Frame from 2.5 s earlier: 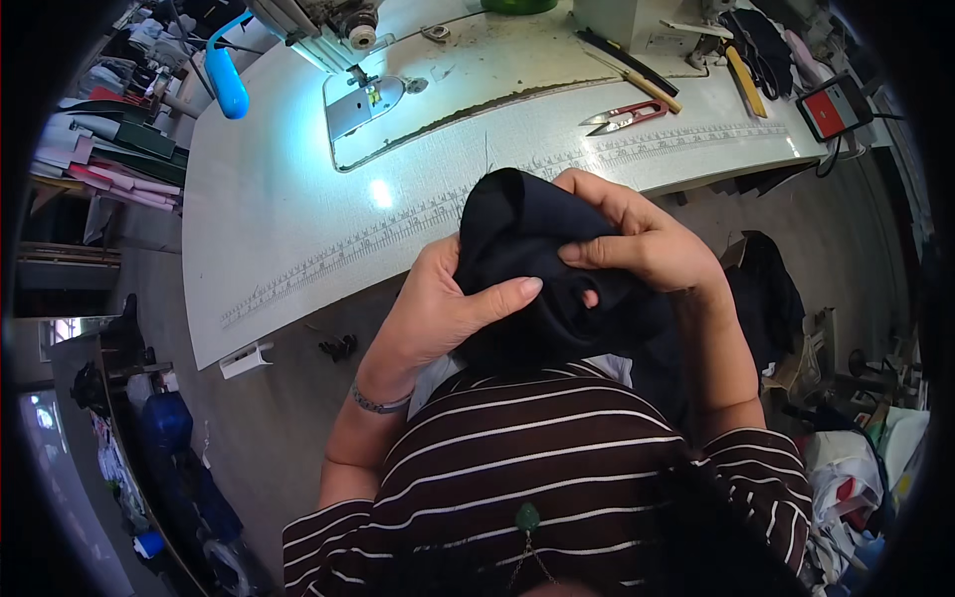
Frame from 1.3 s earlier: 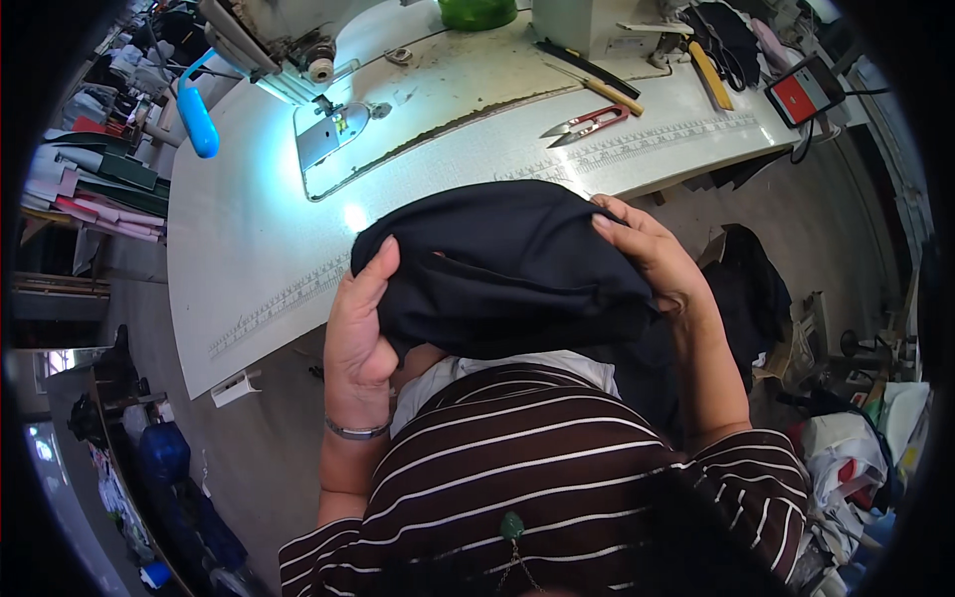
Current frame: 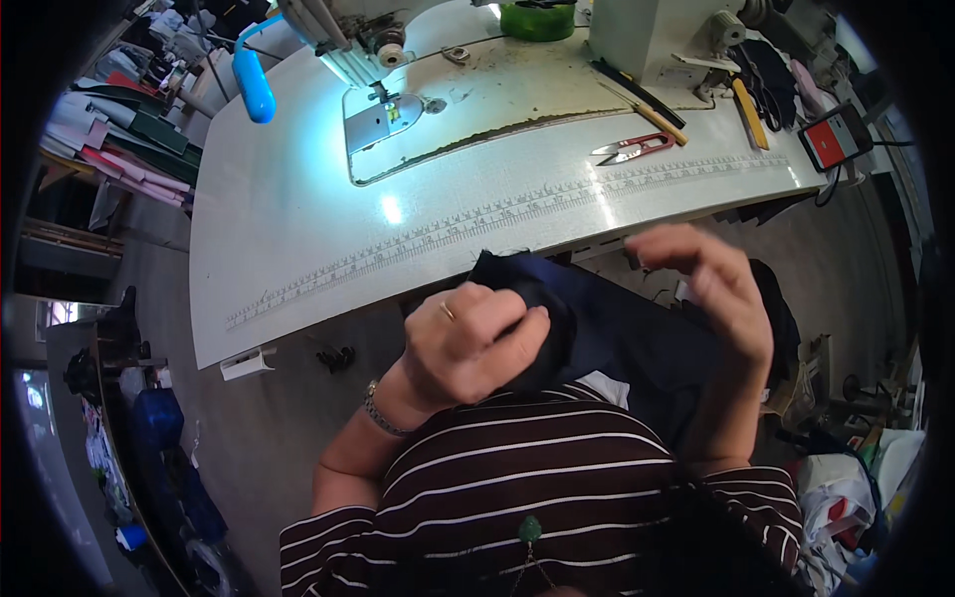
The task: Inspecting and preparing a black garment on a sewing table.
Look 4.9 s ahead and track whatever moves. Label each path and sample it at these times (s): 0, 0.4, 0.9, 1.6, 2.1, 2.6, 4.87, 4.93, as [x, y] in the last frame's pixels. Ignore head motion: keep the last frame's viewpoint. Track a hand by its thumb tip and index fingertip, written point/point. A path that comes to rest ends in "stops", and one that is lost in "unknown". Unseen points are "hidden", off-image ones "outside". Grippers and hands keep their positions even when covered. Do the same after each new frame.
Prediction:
black garment: [597, 321] [572, 334] [548, 323] [560, 350] [534, 354] [539, 361] [548, 324] [548, 324]
red thread snips: [636, 148] [636, 148] [636, 148] [636, 148] [636, 148] [636, 148] [579, 277] [579, 277]
left hand: [521, 318]/[538, 317] [517, 329]/[542, 328] [503, 303]/[496, 266] [513, 322]/[529, 325] [490, 418]/[479, 293] [535, 307]/[530, 259] unknown
right hand: [690, 281]/[654, 250] [555, 311]/[561, 295] [597, 303]/[581, 279] [560, 297]/[552, 279] [534, 250]/[540, 276] [558, 256]/[549, 281] [572, 294]/[564, 273] [572, 294]/[564, 274]

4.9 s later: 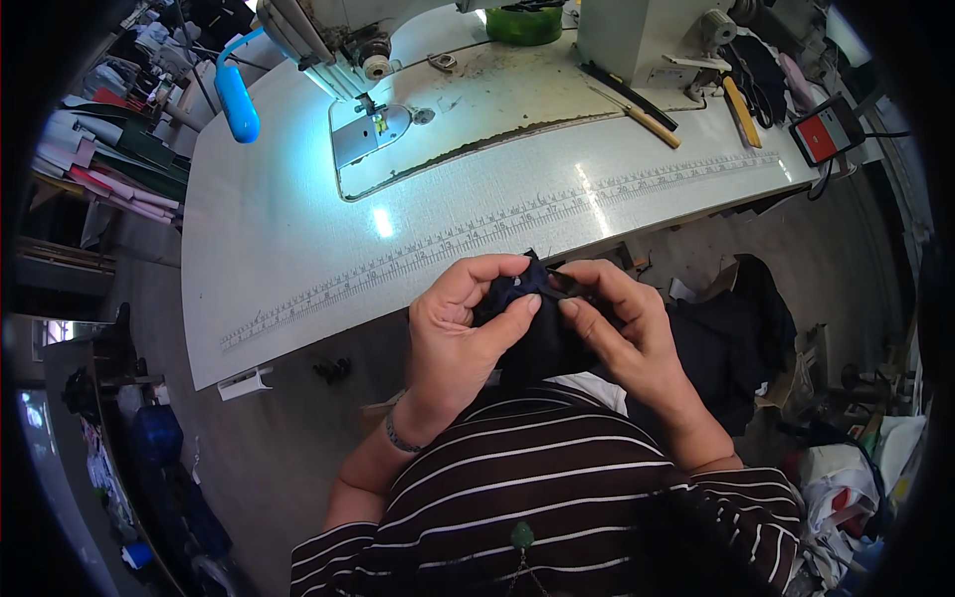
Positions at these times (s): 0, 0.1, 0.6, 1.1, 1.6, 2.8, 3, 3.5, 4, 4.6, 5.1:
black garment: [545, 336] [544, 336] [546, 339] [536, 355] [537, 362] [547, 361] [567, 343] [550, 325] [552, 326] [577, 350] [523, 302]
red thread snips: [575, 288] [574, 288] [575, 286] [577, 291] [585, 304] hidden hidden hidden hidden [640, 269] [630, 300]
right hand: [567, 304]/[558, 283] [567, 304]/[558, 284] [567, 304]/[560, 280] [566, 307]/[565, 277] [610, 310]/[601, 273] [589, 316]/[590, 314] [669, 231]/[671, 232] [586, 313]/[588, 277] [595, 310]/[598, 308] [594, 244]/[599, 288] [567, 387]/[589, 348]

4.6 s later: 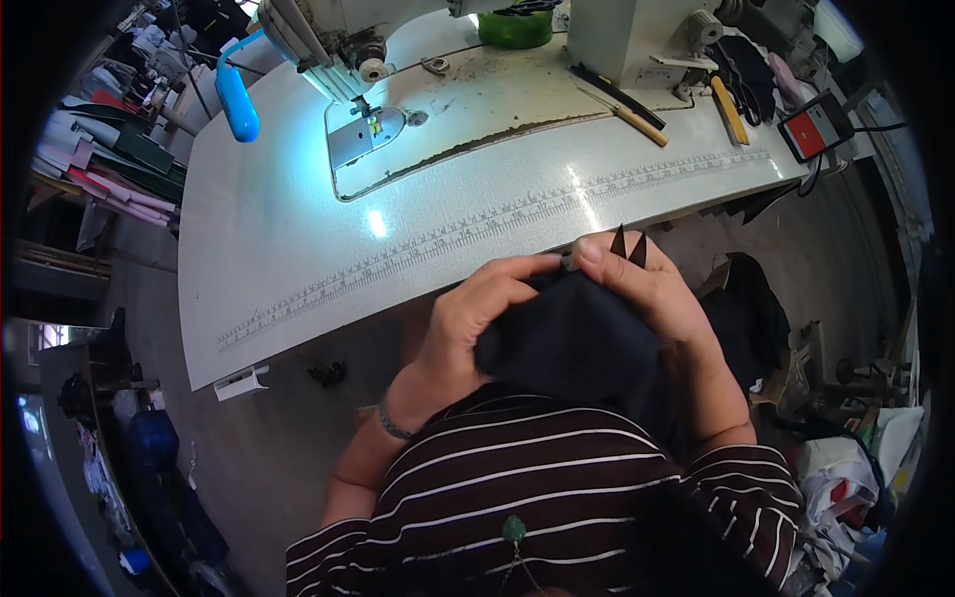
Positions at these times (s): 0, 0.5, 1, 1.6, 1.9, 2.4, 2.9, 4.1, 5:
black garment: [570, 340] [517, 295] [505, 309] [521, 310] [525, 309] [517, 286] [511, 282] [519, 304] [513, 294]
red thread snips: [630, 257] [621, 288] [613, 314] [618, 307] [614, 312] [599, 349] [602, 341] hidden [602, 301]
left hand: [545, 341]/[549, 286] [433, 232]/[495, 226] [424, 249]/[464, 237] [514, 289]/[512, 283] [518, 292]/[515, 283] [521, 290]/[518, 279] [517, 287]/[514, 275] [517, 279]/[515, 273] [532, 294]/[520, 286]
right hand: [585, 236]/[591, 279] [561, 377]/[582, 338] [565, 322]/[561, 328] [574, 320]/[571, 316] [566, 328]/[567, 314] [561, 316]/[557, 309] [552, 317]/[556, 307] [550, 317]/[559, 295] [556, 317]/[570, 285]

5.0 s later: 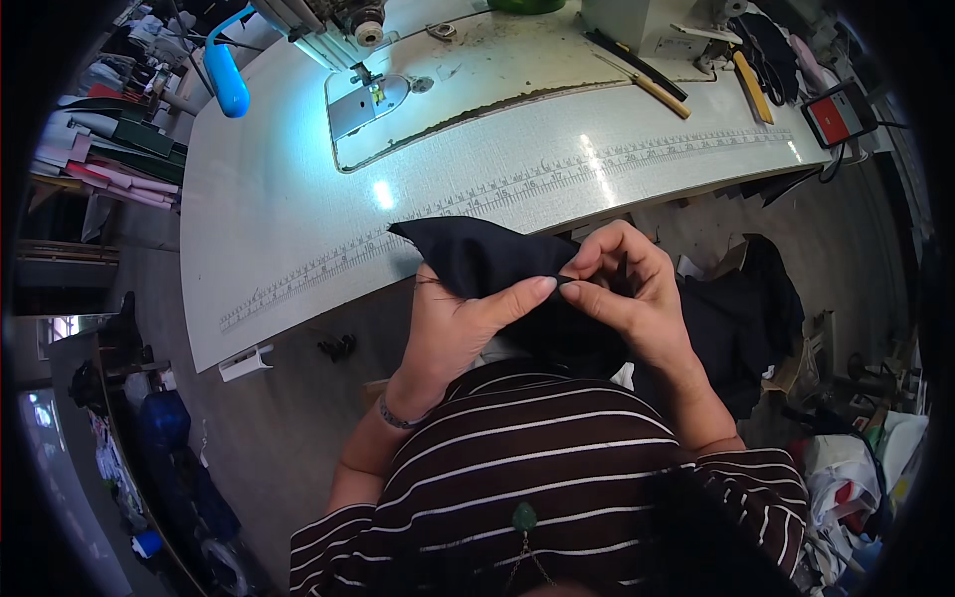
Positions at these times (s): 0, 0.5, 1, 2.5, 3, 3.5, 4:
black garment: [522, 272] [528, 271] [540, 280] [534, 290] stops
red thread snips: [618, 281] [603, 320] [586, 361] hidden [617, 287] stops
left hand: [543, 272]/[531, 263] [531, 277]/[519, 251] [527, 277]/[513, 252] unknown
right hand: [569, 296]/[584, 263] [575, 301]/[577, 281] [573, 300]/[575, 309] [572, 289]/[576, 265] [578, 303]/[590, 262] [577, 304]/[588, 265] [574, 307]/[586, 272]

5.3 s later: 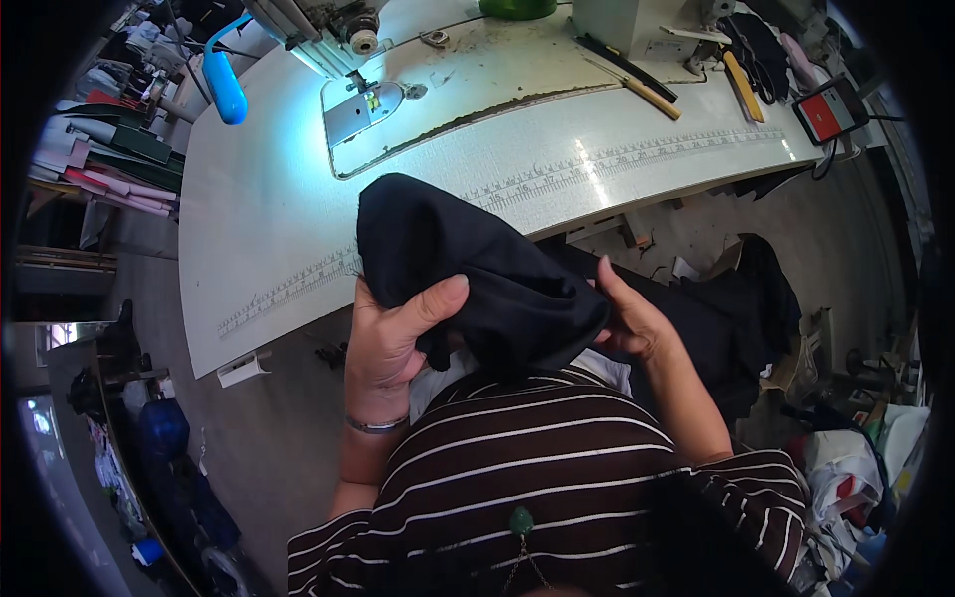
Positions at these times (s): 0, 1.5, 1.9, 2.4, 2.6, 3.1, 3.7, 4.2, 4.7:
black garment: [500, 281] [543, 248] [549, 239] [574, 271] [542, 292] [537, 306] [507, 320] [520, 319] [536, 302]
left hand: [456, 287]/[433, 210] [439, 254]/[440, 229] [417, 245]/[419, 223] [564, 313]/[563, 200] [523, 260]/[518, 239] [509, 287]/[491, 272] [510, 319]/[481, 235] [506, 301]/[476, 247] [499, 315]/[492, 308]
right hand: [601, 268]/[580, 300] [679, 253]/[667, 223] [670, 251]/[655, 219] [623, 288]/[622, 270] [576, 415]/[544, 373] [561, 267]/[556, 256] [535, 278]/[533, 268] [570, 267]/[562, 256] [559, 303]/[566, 257]

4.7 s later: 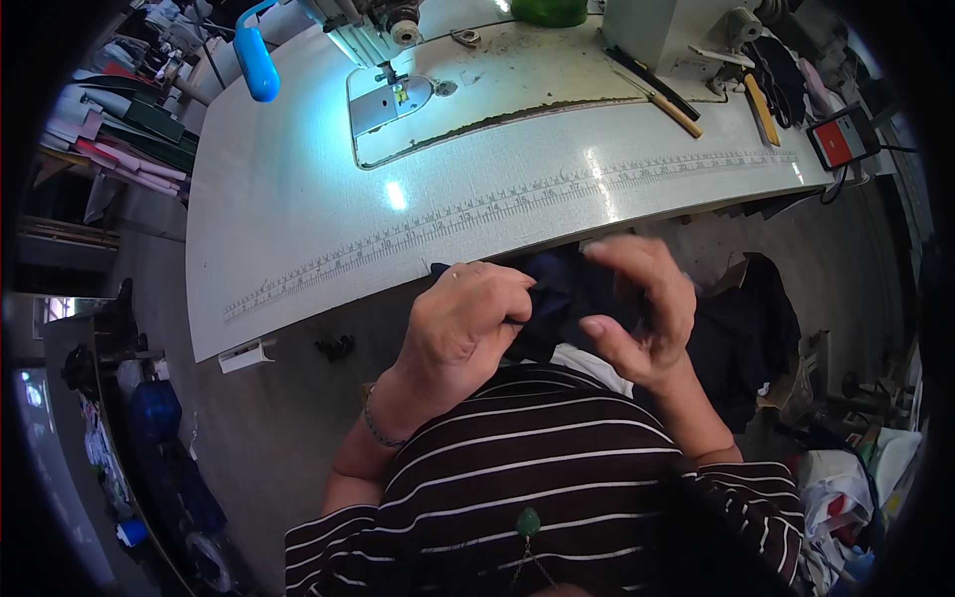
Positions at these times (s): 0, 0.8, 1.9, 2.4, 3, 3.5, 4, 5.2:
black garment: [560, 306] [557, 311] [544, 329] [566, 311] [554, 327] [556, 331] stops
left hand: [521, 316]/[517, 308] [513, 319]/[516, 311] [533, 303]/[532, 274] [541, 288]/[536, 256] [544, 295]/[539, 260] [547, 296]/[542, 262] stops
right hand: [584, 308]/[595, 263] [569, 270]/[568, 286] [581, 295]/[575, 283] [609, 298]/[609, 254] [570, 300]/[571, 265] stops

